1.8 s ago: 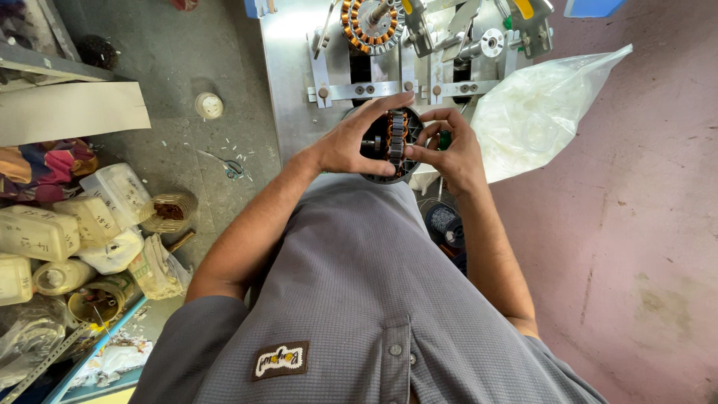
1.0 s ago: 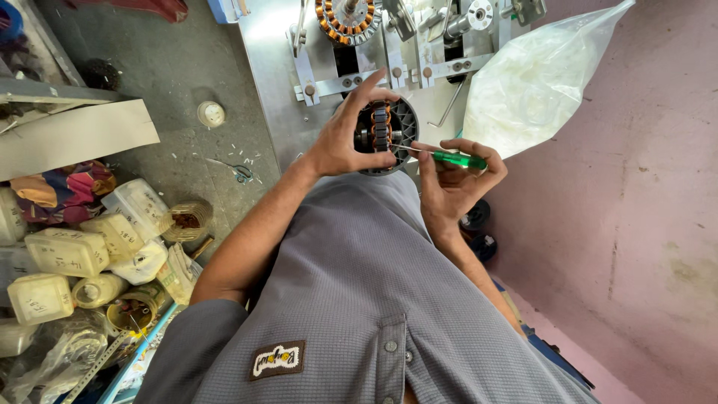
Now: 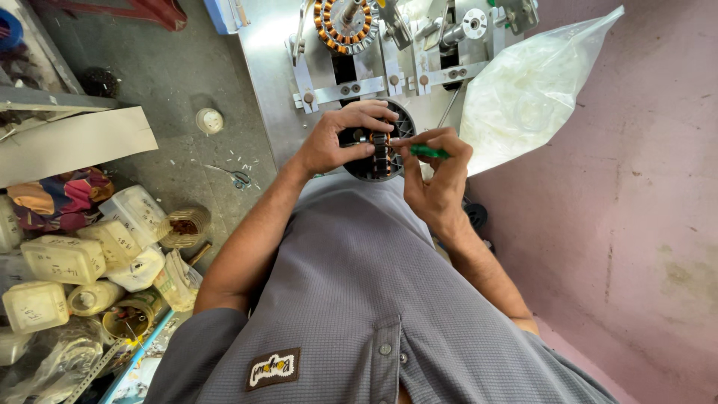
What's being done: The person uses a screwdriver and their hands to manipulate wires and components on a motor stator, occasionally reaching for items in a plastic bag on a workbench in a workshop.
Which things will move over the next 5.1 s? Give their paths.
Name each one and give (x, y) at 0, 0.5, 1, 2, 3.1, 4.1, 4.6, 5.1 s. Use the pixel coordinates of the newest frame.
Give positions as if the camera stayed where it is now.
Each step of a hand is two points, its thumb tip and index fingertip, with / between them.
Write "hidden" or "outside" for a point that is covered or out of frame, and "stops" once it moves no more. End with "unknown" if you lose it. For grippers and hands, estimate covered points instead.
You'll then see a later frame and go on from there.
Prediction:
copper-wound motor stator: (380, 149) (380, 150) (380, 149) (386, 151) (387, 154) (372, 128) stops
green-handled screwdriver: (421, 149) (438, 130) (423, 122) (549, 157) hidden (449, 161) (429, 158) (418, 153)
small white insulation piece: hidden hidden hidden hidden hidden (408, 154) (398, 152) (388, 153)
left hand: (373, 150)/(389, 132) (376, 145)/(388, 132) (377, 143)/(388, 128) (367, 149)/(393, 117) (373, 138)/(389, 116) (405, 156)/(399, 150) (391, 163)/(390, 160) (384, 160)/(380, 152)
right hand: (406, 147)/(432, 141) (417, 130)/(454, 110) (406, 126)/(431, 100) (518, 107)/(517, 101) (535, 113)/(537, 113) (415, 156)/(420, 150) (407, 157)/(408, 153) (392, 153)/(396, 146)

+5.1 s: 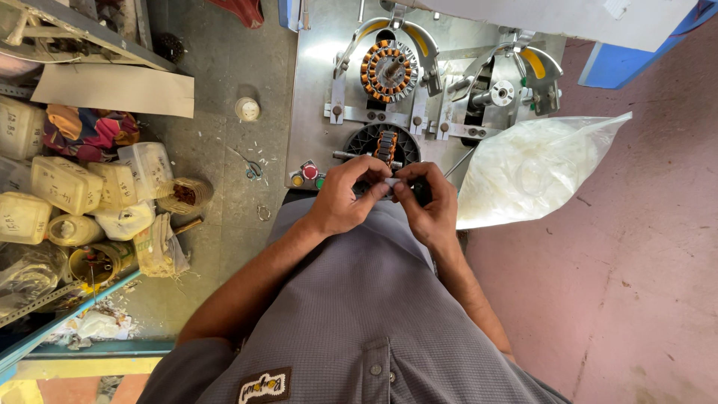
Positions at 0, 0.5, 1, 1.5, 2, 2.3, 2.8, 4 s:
copper-wound motor stator: (386, 153) (386, 153) (386, 153) (386, 153) (374, 166) (375, 172) stops
green-handled screwdriver: (418, 191) (405, 187) (387, 192) (388, 197) (408, 200) (407, 198) (399, 193) (419, 170)
small white insulation piece: (392, 182) (377, 175) (364, 177) (367, 178) (385, 176) stops
left hand: (386, 187)/(385, 178) (370, 179)/(371, 171) (357, 178)/(359, 171) (361, 179)/(363, 170) (362, 174)/(382, 149) (366, 174)/(387, 155) (375, 173)/(389, 159) (372, 181)/(384, 161)
right hand: (396, 184)/(401, 179) (378, 181)/(385, 171) (366, 180)/(372, 172) (369, 180)/(376, 173) (388, 180)/(395, 176) (389, 178)/(395, 175) (388, 176)/(391, 175) (391, 173)/(394, 169)

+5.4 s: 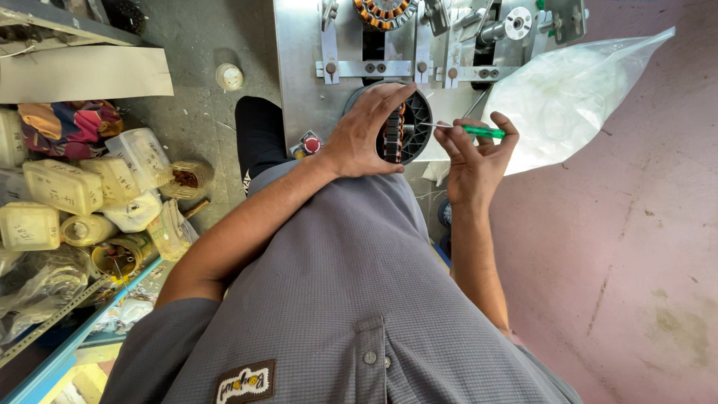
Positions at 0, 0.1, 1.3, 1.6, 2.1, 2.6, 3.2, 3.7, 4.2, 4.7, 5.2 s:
copper-wound motor stator: (394, 131) (394, 131) (406, 136) (402, 139) (397, 142) (392, 141) (390, 142) (395, 137) (391, 138) stops
green-handled screwdriver: (467, 129) (466, 132) (464, 150) (456, 164) (429, 174) (468, 139) (437, 104) (568, 115) (576, 160) (575, 119) (455, 154)
left hand: (401, 171)/(411, 86) (402, 172)/(412, 87) (389, 147)/(413, 112) (389, 149)/(413, 118) (390, 151)/(404, 131) (387, 141)/(403, 127) (383, 146)/(392, 91) (383, 135)/(395, 93) (387, 130)/(396, 86) (388, 137)/(393, 99) (406, 137)/(404, 127)
right hand: (462, 128)/(494, 116) (455, 132)/(494, 116) (440, 148)/(501, 130) (430, 159)/(486, 162) (414, 159)/(438, 177) (441, 131)/(490, 122) (419, 115)/(447, 80) (548, 111)/(555, 99) (536, 115)/(538, 108) (556, 113)/(561, 107) (417, 135)/(425, 123)

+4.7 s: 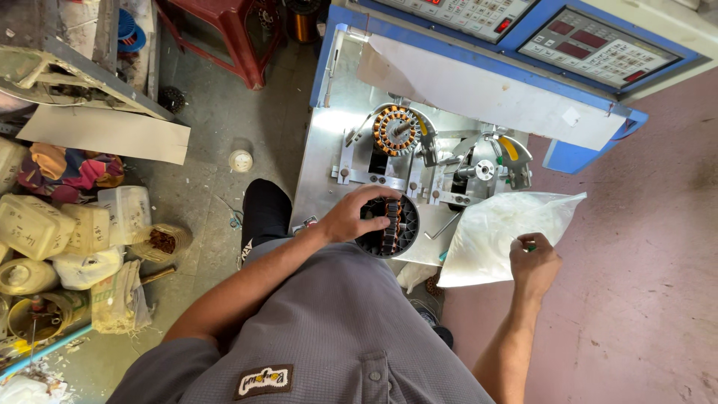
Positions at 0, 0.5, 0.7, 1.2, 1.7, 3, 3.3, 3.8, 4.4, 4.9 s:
green-handled screwdriver: (530, 247) (441, 246) (439, 243) (421, 244) (430, 246) (429, 249) (427, 251) (422, 248) (436, 224) (436, 222)
left hand: (389, 225)/(398, 198) (407, 223)/(406, 216) (399, 223)/(399, 217) (396, 229)/(397, 225) (396, 225)/(399, 217) (388, 229)/(406, 206) (387, 228)/(405, 207) (390, 220)/(405, 209) (392, 222)/(404, 209) (389, 233)/(402, 211)
right hand: (515, 239)/(519, 236) (414, 226)/(421, 217) (410, 226)/(414, 220) (406, 233)/(409, 229) (407, 226)/(410, 221) (408, 227)/(412, 226) (407, 227)/(412, 227) (405, 228)/(408, 225) (406, 228)/(408, 221) (404, 226)/(409, 219)

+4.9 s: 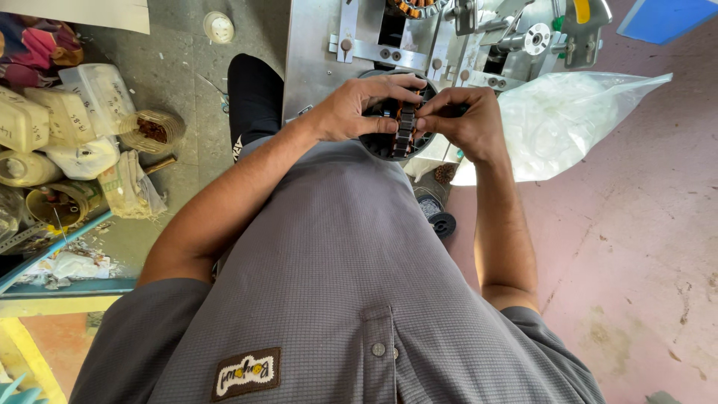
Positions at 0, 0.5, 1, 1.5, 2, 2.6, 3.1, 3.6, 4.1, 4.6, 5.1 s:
green-handled screwdriver: (460, 116) (461, 117) (475, 127) (464, 157) (434, 172) (437, 165) (457, 137) (479, 124) (480, 102) (481, 132) (515, 174)
left hand: (399, 131)/(417, 101) (404, 152)/(421, 81) (406, 159)/(428, 80) (407, 147)/(429, 79) (401, 129)/(422, 111) (401, 129)/(422, 112) (401, 122)/(421, 107) (409, 125)/(428, 110) (411, 126)/(430, 111) (413, 121)/(430, 108) (409, 117)/(428, 106)
right hand: (419, 120)/(425, 111) (430, 117)/(444, 101) (489, 120)/(497, 113) (440, 147)/(496, 150) (427, 151)/(452, 185) (428, 147)/(454, 179) (435, 133)/(477, 131) (458, 119)/(507, 112) (455, 102)/(500, 83) (466, 121)/(514, 124) (544, 153)/(535, 146)

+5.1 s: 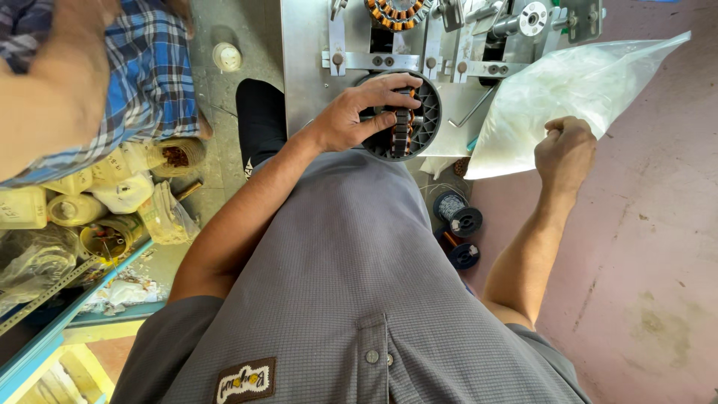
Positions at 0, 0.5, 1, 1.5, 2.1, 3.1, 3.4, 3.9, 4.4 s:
green-handled screwdriver: (525, 162) (556, 181) (545, 125) hidden hidden (464, 140) (455, 141) (435, 134) (454, 139)
small white insulation piece: hidden hidden hidden hidden hidden (426, 120) (417, 123) (411, 124) (417, 119)
left hand: (399, 121)/(416, 107) (397, 124)/(415, 110) (400, 124)/(417, 110) (399, 124)/(417, 111) (401, 126)/(418, 112) (417, 123)/(410, 114) (407, 126)/(406, 120) (403, 123)/(405, 121) (412, 124)/(411, 115)
right hand: (560, 133)/(548, 127) (537, 123)/(539, 113) (540, 123)/(538, 120) (544, 122)/(547, 119) (548, 126)/(552, 126) (431, 123)/(435, 118) (425, 126)/(429, 122) (422, 121)/(423, 117) (423, 122)/(431, 116)

